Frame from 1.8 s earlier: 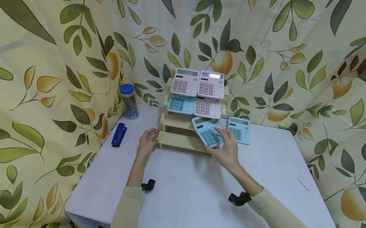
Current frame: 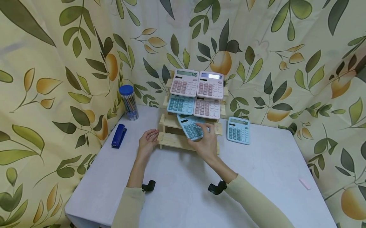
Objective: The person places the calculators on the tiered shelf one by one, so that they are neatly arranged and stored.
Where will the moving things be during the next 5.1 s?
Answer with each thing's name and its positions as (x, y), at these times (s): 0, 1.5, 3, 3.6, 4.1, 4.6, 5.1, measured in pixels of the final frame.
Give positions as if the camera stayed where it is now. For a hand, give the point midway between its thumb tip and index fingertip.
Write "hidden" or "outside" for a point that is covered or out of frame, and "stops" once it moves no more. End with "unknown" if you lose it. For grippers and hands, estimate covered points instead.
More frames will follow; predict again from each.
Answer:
light blue calculator: (193, 127) (184, 124) (177, 122) stops
right hand: (198, 132) (188, 129) (178, 136) (183, 137) (198, 133) (213, 130) (225, 129)

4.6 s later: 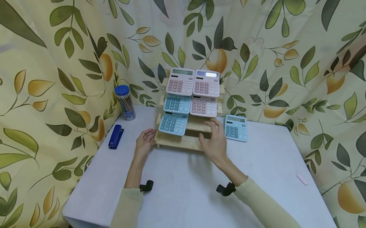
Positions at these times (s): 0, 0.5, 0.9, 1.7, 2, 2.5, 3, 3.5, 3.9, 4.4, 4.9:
right hand: (209, 128) (222, 128) (230, 128) (240, 128) stops

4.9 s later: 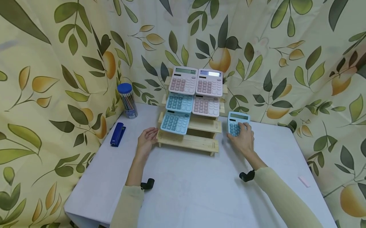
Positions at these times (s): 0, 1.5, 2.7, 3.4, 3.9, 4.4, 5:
light blue calculator: (239, 125) (245, 127) (241, 132) (234, 133) (226, 134) (222, 134) (217, 135)
right hand: (240, 129) (245, 132) (241, 137) (234, 139) (228, 140) (224, 140) (219, 142)

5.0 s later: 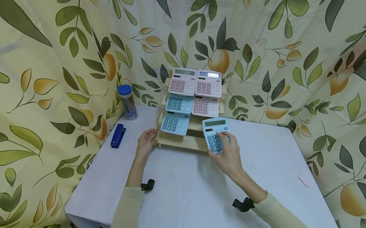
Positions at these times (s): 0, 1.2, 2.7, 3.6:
light blue calculator: (217, 136) (208, 133) (204, 129) (202, 127)
right hand: (219, 142) (210, 139) (203, 134) (204, 132)

